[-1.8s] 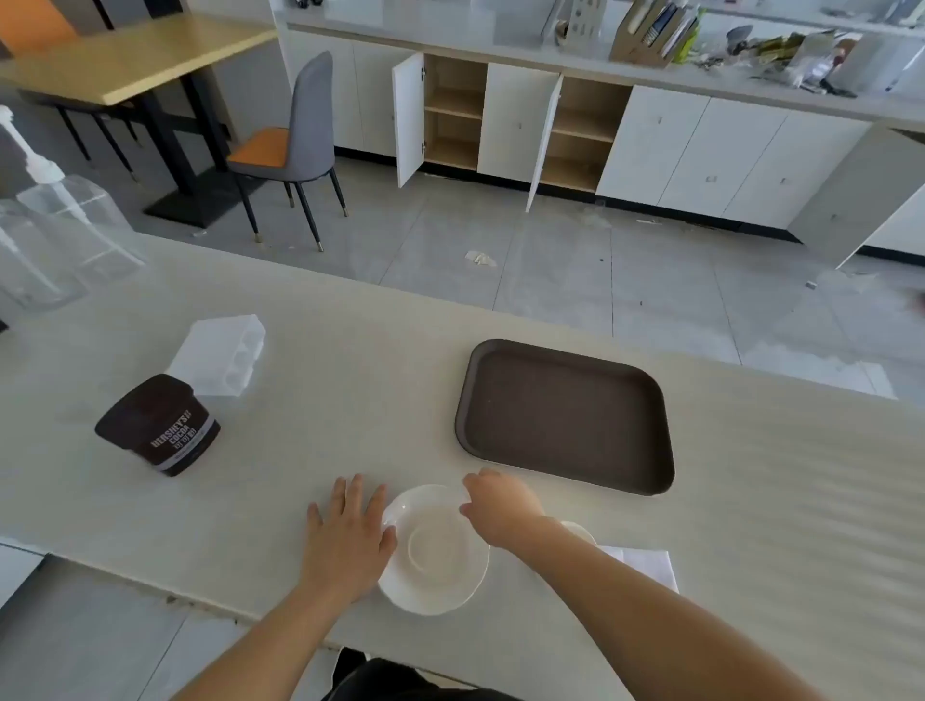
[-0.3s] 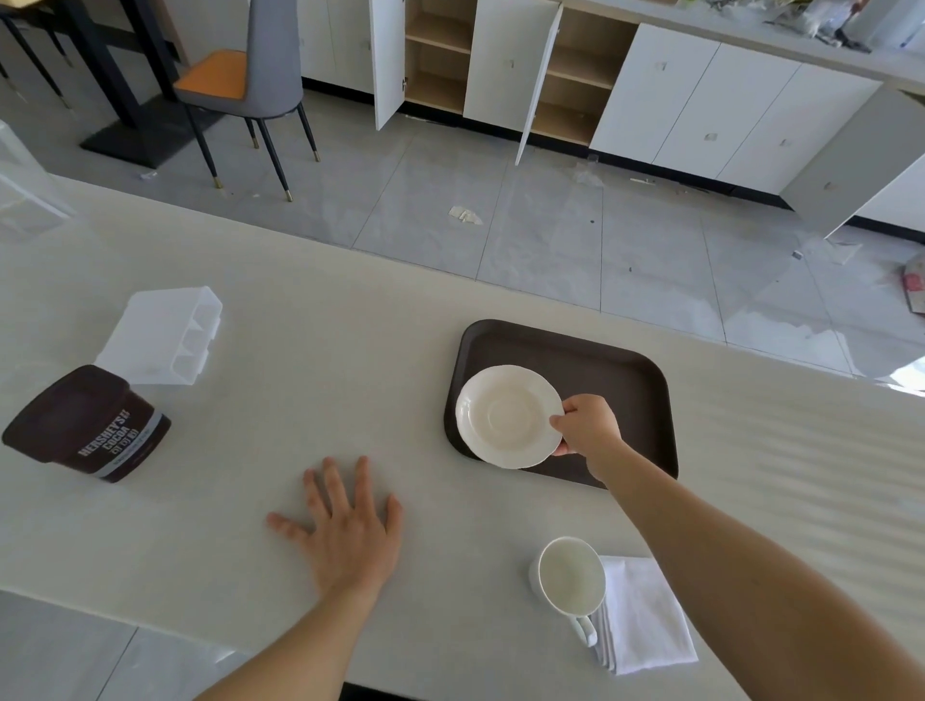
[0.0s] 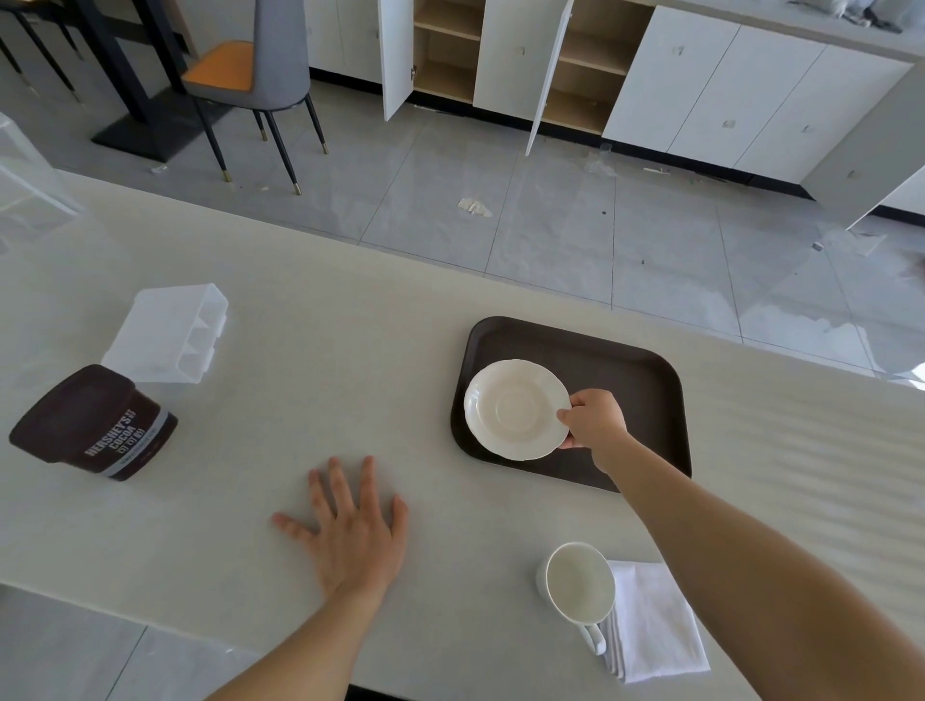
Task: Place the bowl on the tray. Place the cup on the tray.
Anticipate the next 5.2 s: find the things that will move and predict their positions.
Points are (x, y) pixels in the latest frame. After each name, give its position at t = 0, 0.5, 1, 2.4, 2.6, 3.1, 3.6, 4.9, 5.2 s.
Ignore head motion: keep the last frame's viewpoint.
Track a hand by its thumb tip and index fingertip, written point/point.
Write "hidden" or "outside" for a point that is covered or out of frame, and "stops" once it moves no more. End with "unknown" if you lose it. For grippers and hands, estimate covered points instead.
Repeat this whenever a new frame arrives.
white cup with handle: (577, 584) (577, 584) (577, 584) (630, 447) (618, 424) (605, 409) stops
right hand: (568, 418)/(561, 417) (561, 416)/(555, 415) (606, 495)/(599, 493) (667, 459)/(659, 461) (655, 422)/(647, 424) (642, 404)/(633, 407) (640, 405)/(630, 403) (652, 602)/(676, 599) (658, 590)/(678, 597)

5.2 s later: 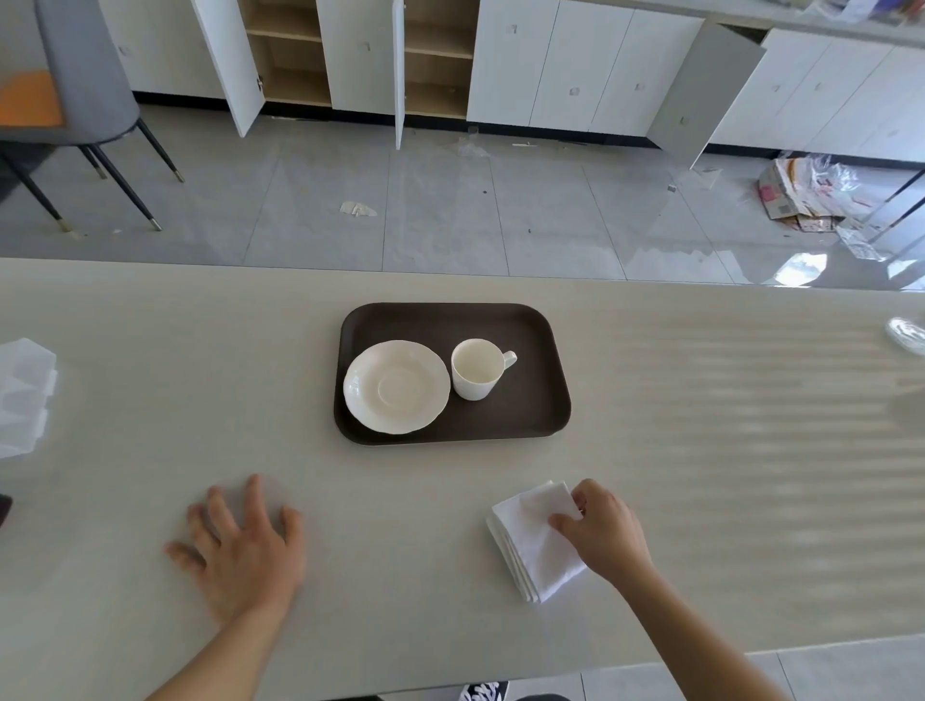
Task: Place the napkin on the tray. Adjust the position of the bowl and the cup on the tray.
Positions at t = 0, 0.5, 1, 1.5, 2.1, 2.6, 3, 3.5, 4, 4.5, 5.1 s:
shallow white bowl: (396, 386) (396, 386) (396, 386) (396, 386) (396, 386) (396, 386) (396, 386) (398, 385) (399, 366) (395, 342) (391, 336)
folded white napkin: (539, 541) (550, 494) (556, 389) (543, 389) (534, 391) stops
left hand: (284, 518)/(250, 491) (284, 516)/(250, 490) (283, 518)/(248, 491) (284, 516)/(249, 491) (286, 520)/(250, 492) (332, 412)/(333, 401) (338, 418)/(335, 398) stops
right hand: (556, 513)/(572, 514) (561, 474)/(566, 469) (573, 392)/(581, 391) (554, 397)/(572, 393) (583, 394)/(590, 373) (534, 341)/(524, 334) (447, 322)/(442, 318) (413, 342)/(416, 342) (421, 326)/(419, 329) (433, 312)/(429, 317) (434, 312)/(429, 316)

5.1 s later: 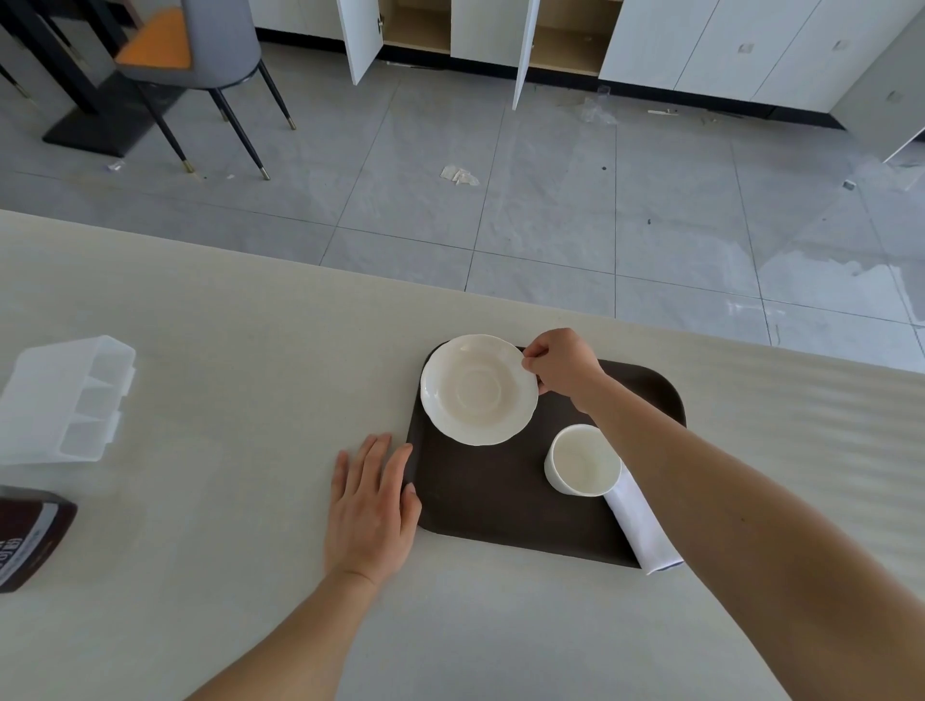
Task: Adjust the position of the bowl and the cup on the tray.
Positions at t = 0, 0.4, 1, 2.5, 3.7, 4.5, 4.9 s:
white cup with handle: (582, 461) (582, 461) (582, 461) (572, 403) (573, 394) stops
right hand: (534, 363)/(527, 366) (528, 368)/(528, 369) (652, 458)/(622, 448) (574, 438)/(584, 463) (559, 427)/(570, 450) (560, 428)/(572, 449) (597, 461)/(605, 461)

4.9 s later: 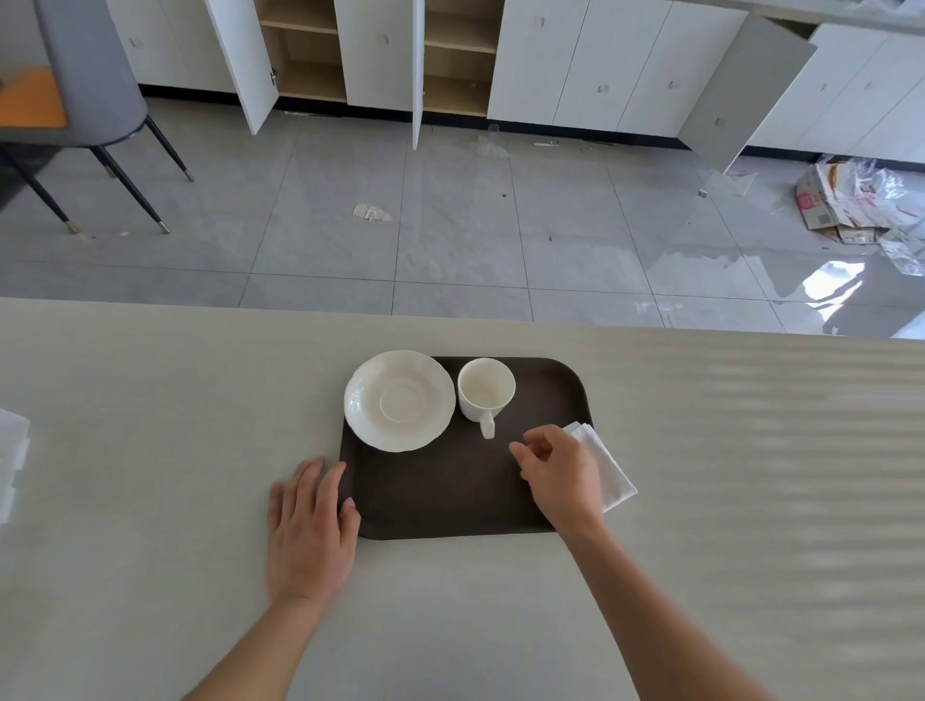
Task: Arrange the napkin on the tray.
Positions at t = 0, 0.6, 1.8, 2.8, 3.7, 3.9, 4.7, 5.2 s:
folded white napkin: (604, 468) (604, 468) (563, 465) (559, 445) (555, 415) (552, 408) (555, 399) (553, 398)
left hand: (343, 503)/(337, 473) (510, 521)/(507, 498) (528, 498)/(525, 486) (525, 499)/(532, 482) (525, 455)/(531, 443) (523, 450)/(530, 435) (567, 429)/(551, 378) (568, 425)/(549, 377)
right hand: (515, 442)/(523, 442) (633, 478)/(629, 486) (583, 503)/(587, 477) (576, 498)/(579, 452) (577, 457)/(577, 427) (575, 451)/(575, 421) (580, 418)/(570, 377) (568, 410)/(566, 376)

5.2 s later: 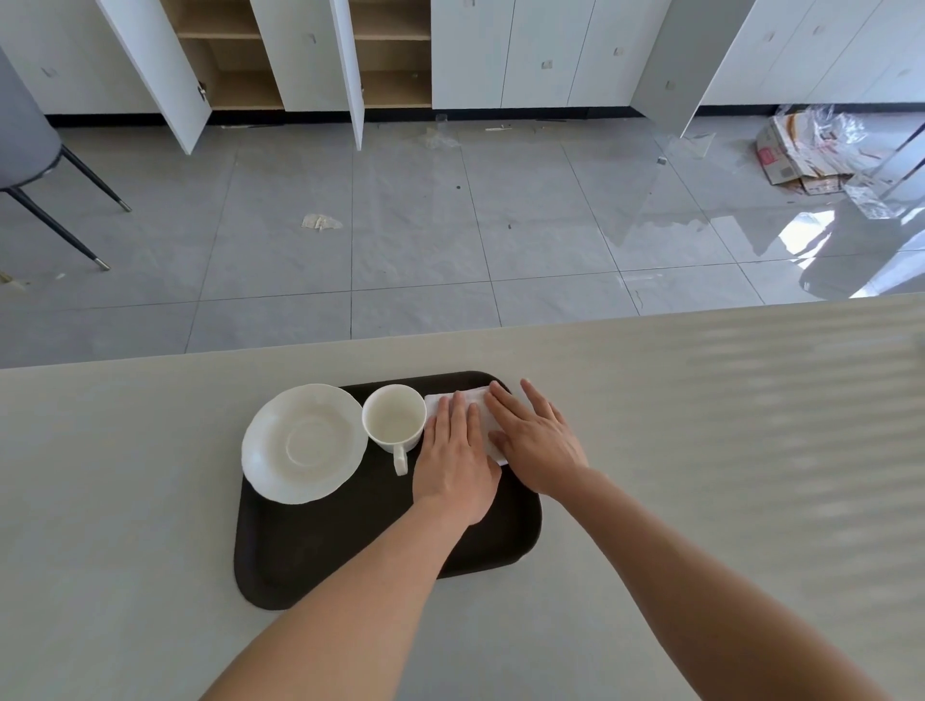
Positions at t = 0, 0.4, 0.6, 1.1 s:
left hand: (493, 446)/(469, 395) (482, 463)/(467, 415) (491, 468)/(469, 417) (492, 486)/(462, 429)
right hand: (493, 429)/(491, 389) (511, 448)/(501, 410) (511, 450)/(502, 410) (500, 438)/(494, 397)

